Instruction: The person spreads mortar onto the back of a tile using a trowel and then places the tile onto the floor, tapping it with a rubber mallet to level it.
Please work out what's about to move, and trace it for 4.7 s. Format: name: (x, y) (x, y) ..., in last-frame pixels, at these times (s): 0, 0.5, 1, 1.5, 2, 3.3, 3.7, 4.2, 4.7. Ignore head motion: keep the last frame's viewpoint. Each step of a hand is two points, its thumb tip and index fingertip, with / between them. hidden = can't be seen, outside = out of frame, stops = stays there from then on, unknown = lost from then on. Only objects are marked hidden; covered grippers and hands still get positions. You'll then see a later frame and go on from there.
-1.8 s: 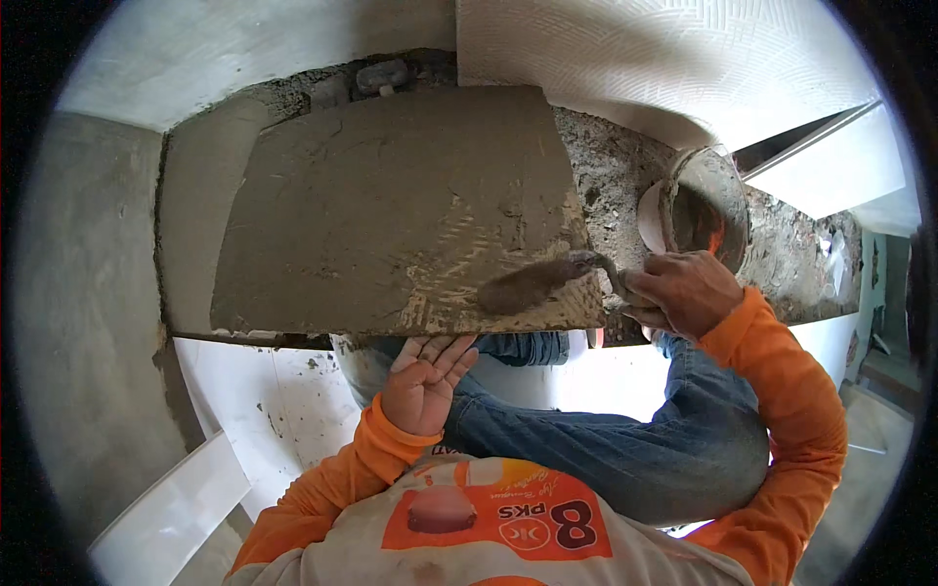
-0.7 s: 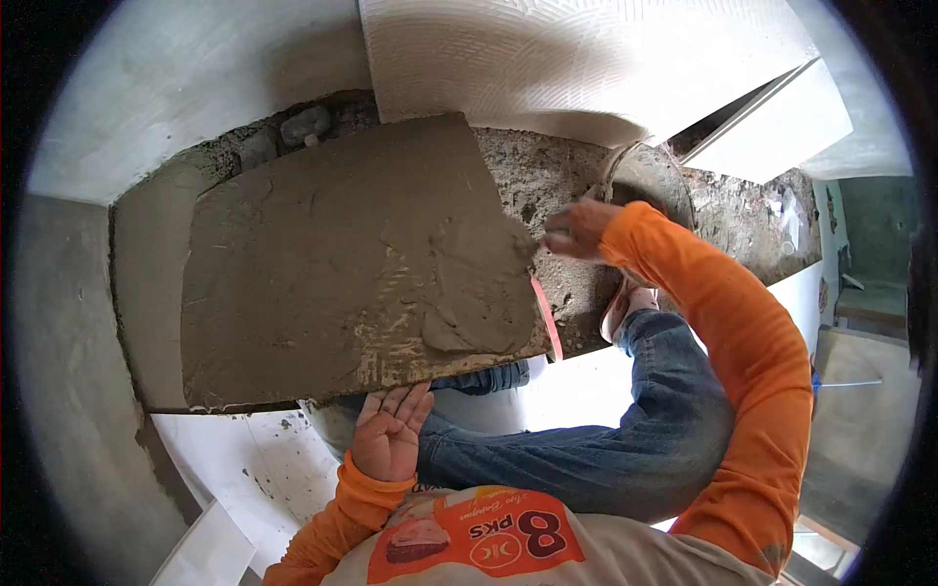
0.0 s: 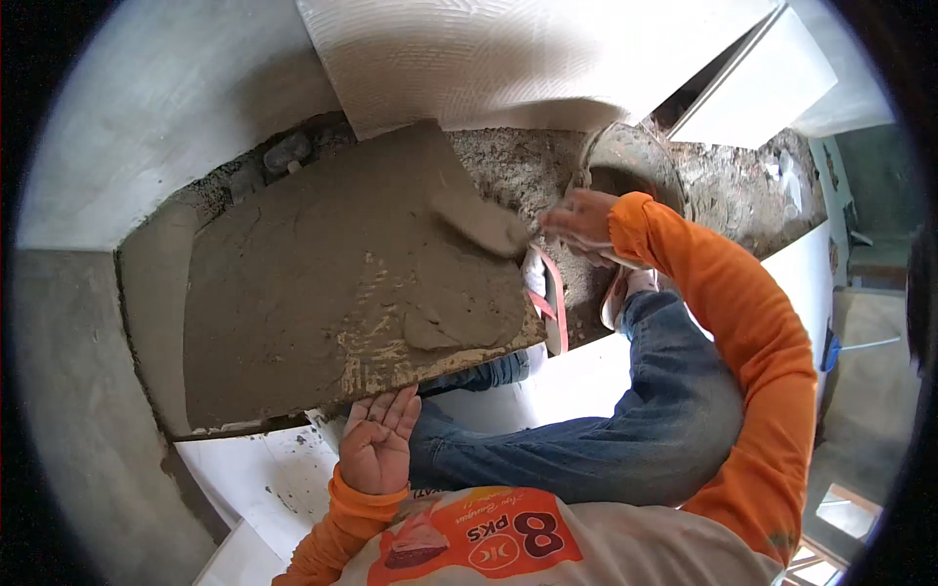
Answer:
large white marble-look tile with mortared back: (352, 278) (349, 284) (337, 283) (297, 299) (283, 308) (297, 300) (314, 292) (295, 304) (292, 299)
mortar-covered trowel: (506, 231) (599, 280) (532, 274) (429, 369) (487, 319) (472, 309) (496, 268) (321, 302) (510, 248)
left hand: (383, 427)/(379, 392) (374, 432)/(368, 392) (375, 434)/(366, 387) (385, 435)/(372, 382) (392, 444)/(381, 385) (394, 438)/(389, 391) (394, 441)/(386, 394) (389, 434)/(381, 392) (390, 432)/(383, 383)
right hand: (552, 221)/(566, 245) (627, 276)/(634, 284) (587, 264)/(585, 248) (460, 358)/(515, 395) (520, 305)/(564, 297) (488, 293)/(516, 289) (533, 243)/(565, 231) (341, 278)/(366, 248) (546, 235)/(572, 228)

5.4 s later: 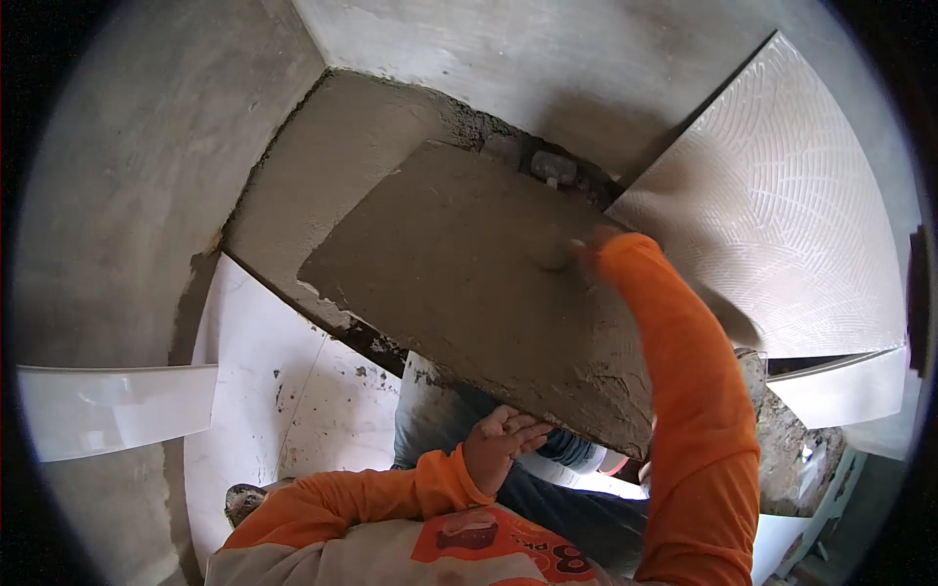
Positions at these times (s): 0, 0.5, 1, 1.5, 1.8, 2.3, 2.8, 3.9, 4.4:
large white marble-look tile with mortared back: (484, 281) (456, 267) (472, 266) (521, 287) (564, 287) (573, 188) (539, 188) (182, 86) (289, 127)
mortar-covered trowel: (564, 255) (502, 199) (551, 233) (759, 431) (715, 413) hidden hidden hidden hidden
left hand: (527, 429)/(536, 411) (528, 428)/(535, 408) (534, 434)/(548, 413) (525, 432)/(538, 411) (563, 393)/(567, 370) (568, 274)/(582, 237) (395, 144)/(396, 140) (64, 266)/(84, 261) (214, 287)/(218, 287)
right hand: (576, 240)/(600, 246) (506, 190)/(529, 188) (564, 225)/(593, 248) (767, 438)/(767, 460) (735, 376)/(746, 359) (695, 287)/(700, 275) (718, 300)/(720, 288) unknown

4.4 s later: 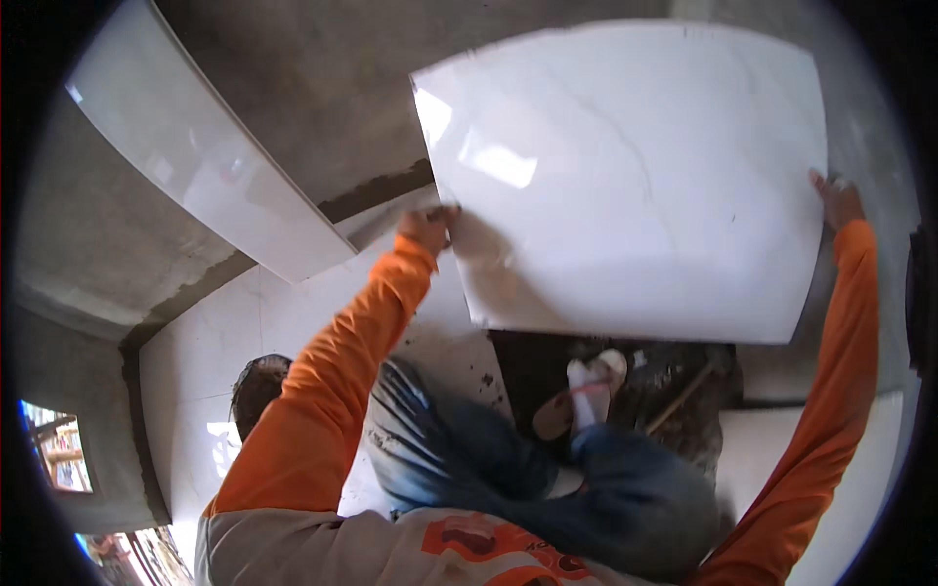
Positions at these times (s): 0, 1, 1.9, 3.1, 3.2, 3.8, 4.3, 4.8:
large white marble-look tile with mortared back: (630, 179) (570, 253) (557, 242) (563, 242) stops
left hand: (456, 212)/(455, 214) (470, 270)/(461, 283) (468, 259)/(458, 266) (486, 281)/(476, 273) (491, 292)/(484, 281) (473, 286)/(470, 273) (508, 258)/(495, 234) (512, 250)/(494, 224)
right hand: (812, 166)/(832, 182) (663, 190)/(686, 197) (648, 206)/(661, 201) (672, 284)/(669, 295) (672, 288)/(672, 299) (661, 283)/(668, 299) (631, 185)/(634, 202) (561, 157)/(590, 159)

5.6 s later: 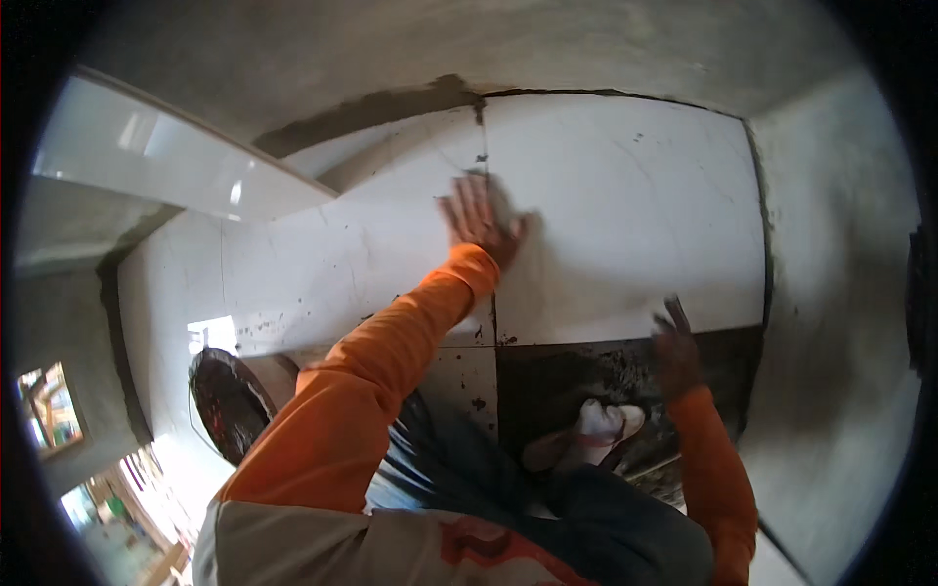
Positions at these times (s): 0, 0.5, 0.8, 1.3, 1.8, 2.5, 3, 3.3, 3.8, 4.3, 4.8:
rubber mallet with wooden handle: (660, 464) (660, 464) (660, 464) (660, 464) (660, 464) (705, 442) (765, 361) (727, 189) (720, 182) (712, 174) (696, 162)
left hand: (523, 218)/(482, 176) (525, 126)/(469, 104) (633, 233)/(630, 181) (650, 501)/(659, 467) (576, 571)/(607, 547) (568, 202)/(567, 165) (602, 158)/(595, 120) (626, 149)/(598, 110) unknown
right hand: (656, 337)/(675, 299) (664, 505)/(678, 489) (687, 514)/(702, 493) outside outside (685, 453)/(683, 458) (731, 393)/(726, 401) (724, 228)/(717, 248) (703, 234)/(701, 245) (707, 220)/(696, 237) (698, 204)/(704, 214)

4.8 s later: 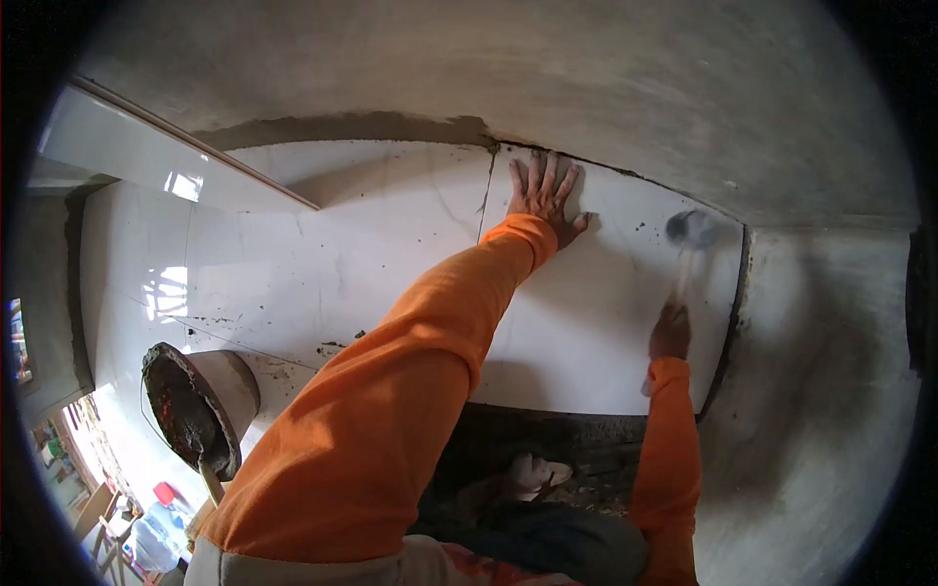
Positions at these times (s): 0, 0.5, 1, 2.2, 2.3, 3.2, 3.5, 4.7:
rubber mallet with wooden handle: (684, 265) (678, 263) (659, 275) (657, 269) (653, 268) (691, 292) (654, 275) (668, 345)
left hand: (588, 214)/(575, 163) (581, 218)/(568, 167) (495, 190)/(480, 151) (500, 498)/(501, 490) (499, 497)/(497, 490) (588, 205)/(579, 163) (584, 190)/(564, 152) (503, 368)/(475, 333)
right hand: (671, 299)/(674, 305) (658, 300)/(651, 304) (644, 308)/(642, 316) (637, 295)/(634, 305) (636, 295)/(634, 306) (654, 325)/(640, 332) (665, 330)/(652, 332) (658, 361)/(641, 375)

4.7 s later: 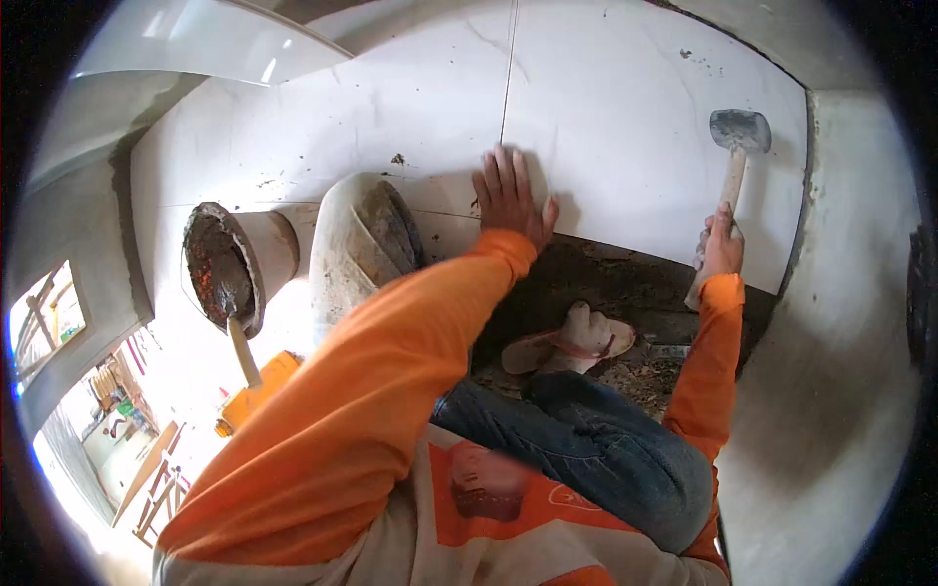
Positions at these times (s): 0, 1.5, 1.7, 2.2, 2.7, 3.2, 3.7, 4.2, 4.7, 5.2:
rubber mallet with wooden handle: (734, 173) (714, 276) (756, 296) (652, 369) (794, 303) (735, 96) (780, 111) (726, 98) (715, 92) (730, 80)
left hand: (551, 197)/(517, 153) (593, 199)/(578, 159) (583, 210)/(574, 172) (520, 471)/(572, 454) (561, 69)/(530, 27) (568, 65)/(535, 20) (566, 65)/(536, 18) (598, 45)/(567, 4) (614, 44)/(582, 0) (603, 45)/(572, 3)
right hand: (727, 203)/(709, 223) (721, 302)/(729, 296) (737, 304)/(745, 315) (669, 371)/(675, 374) (758, 334)/(771, 321) (744, 124)/(756, 134) (764, 114)/(750, 113) (709, 129)/(707, 135) (723, 128)/(724, 139) (719, 116)/(715, 124)

